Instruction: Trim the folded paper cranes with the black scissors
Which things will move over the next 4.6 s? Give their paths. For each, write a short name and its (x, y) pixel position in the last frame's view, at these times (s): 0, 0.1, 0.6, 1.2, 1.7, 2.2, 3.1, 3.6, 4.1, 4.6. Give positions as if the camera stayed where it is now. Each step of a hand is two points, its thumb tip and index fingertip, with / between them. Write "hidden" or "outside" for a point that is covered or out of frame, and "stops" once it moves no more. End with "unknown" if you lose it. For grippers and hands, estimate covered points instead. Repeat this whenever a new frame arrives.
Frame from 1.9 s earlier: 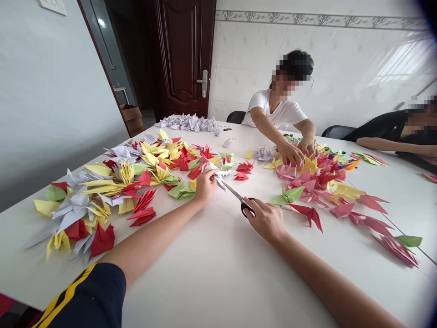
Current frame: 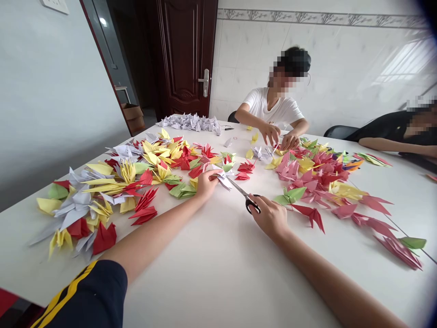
right hand: (254, 202)/(249, 196) (255, 201)/(250, 196) (249, 205)/(247, 200) (245, 204)/(246, 204) (247, 200)/(253, 207) (248, 200)/(254, 206) (245, 203)/(248, 204) (243, 204)/(246, 203) (244, 208)/(245, 203) (250, 206)/(245, 200)

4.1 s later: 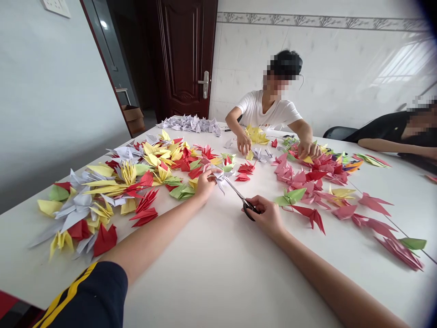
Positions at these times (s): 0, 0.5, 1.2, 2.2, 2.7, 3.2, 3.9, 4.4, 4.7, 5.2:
right hand: (244, 209)/(245, 204) (250, 207)/(245, 201) (250, 207)/(246, 201) (247, 205)/(248, 204) (249, 202)/(253, 208) stops

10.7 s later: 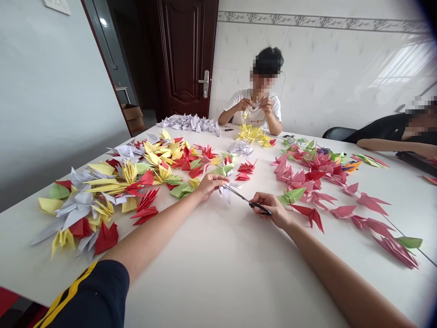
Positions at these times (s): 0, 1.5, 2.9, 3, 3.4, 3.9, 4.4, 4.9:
black-handled scissors: (248, 200) (252, 195) (256, 195) (256, 195) (254, 198) stops
white paper crane: (225, 189) (229, 179) (228, 181) (228, 181) (227, 184) (224, 190) (224, 187) (224, 182)
left hand: (228, 185)/(229, 182) (230, 181)/(225, 180) (228, 183)/(226, 181) (228, 182)/(226, 181) (228, 182)/(226, 184) (226, 188)/(222, 189) (224, 189)/(224, 188) (226, 188)/(225, 184)
right hand: (253, 207)/(254, 206) (261, 198)/(261, 203) (263, 198)/(266, 204) (264, 198)/(266, 204) (260, 201)/(263, 206) (262, 207)/(261, 206) (268, 207)/(263, 206) (268, 204)/(263, 205)

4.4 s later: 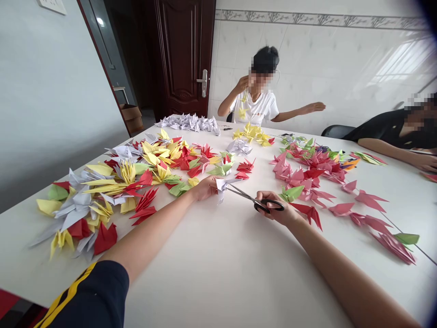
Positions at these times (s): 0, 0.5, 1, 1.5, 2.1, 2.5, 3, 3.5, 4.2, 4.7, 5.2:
black-handled scissors: (254, 200) (253, 198) (252, 194) (252, 196) (252, 196) (252, 196) (250, 195) (250, 195) (253, 195) (256, 187) (258, 189)
white paper crane: (223, 186) (223, 182) (223, 178) (223, 179) (225, 180) (225, 180) (225, 179) (225, 176) (228, 177) (225, 173) (238, 179)
left hand: (222, 189)/(223, 187) (224, 187)/(224, 183) (223, 185)/(223, 177) (223, 183)/(223, 178) (223, 182)/(221, 178) (224, 180)/(222, 179) (223, 181)/(222, 178) (225, 179)/(223, 179) (227, 179)/(226, 179) (226, 178)/(224, 175) (240, 174)/(234, 174)
right hand: (267, 205)/(261, 205) (266, 203)/(261, 204) (263, 200)/(261, 201) (260, 201)/(260, 203) (261, 201)/(261, 203) (261, 200)/(262, 203) (257, 200)/(257, 201) (259, 199)/(258, 201) (263, 198)/(261, 201) (265, 191)/(265, 196) (264, 190)/(264, 197)

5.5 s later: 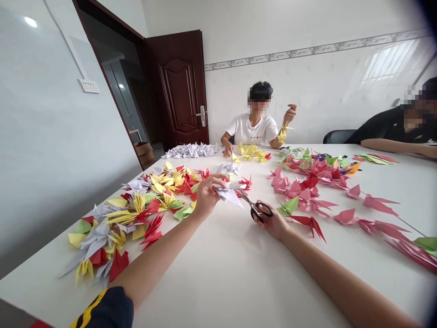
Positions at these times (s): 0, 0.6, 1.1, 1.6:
white paper crane: (229, 194) (239, 165) hidden hidden
left hand: (229, 190)/(224, 190) (251, 160)/(244, 153) (196, 186)/(200, 180) (142, 190)/(145, 178)

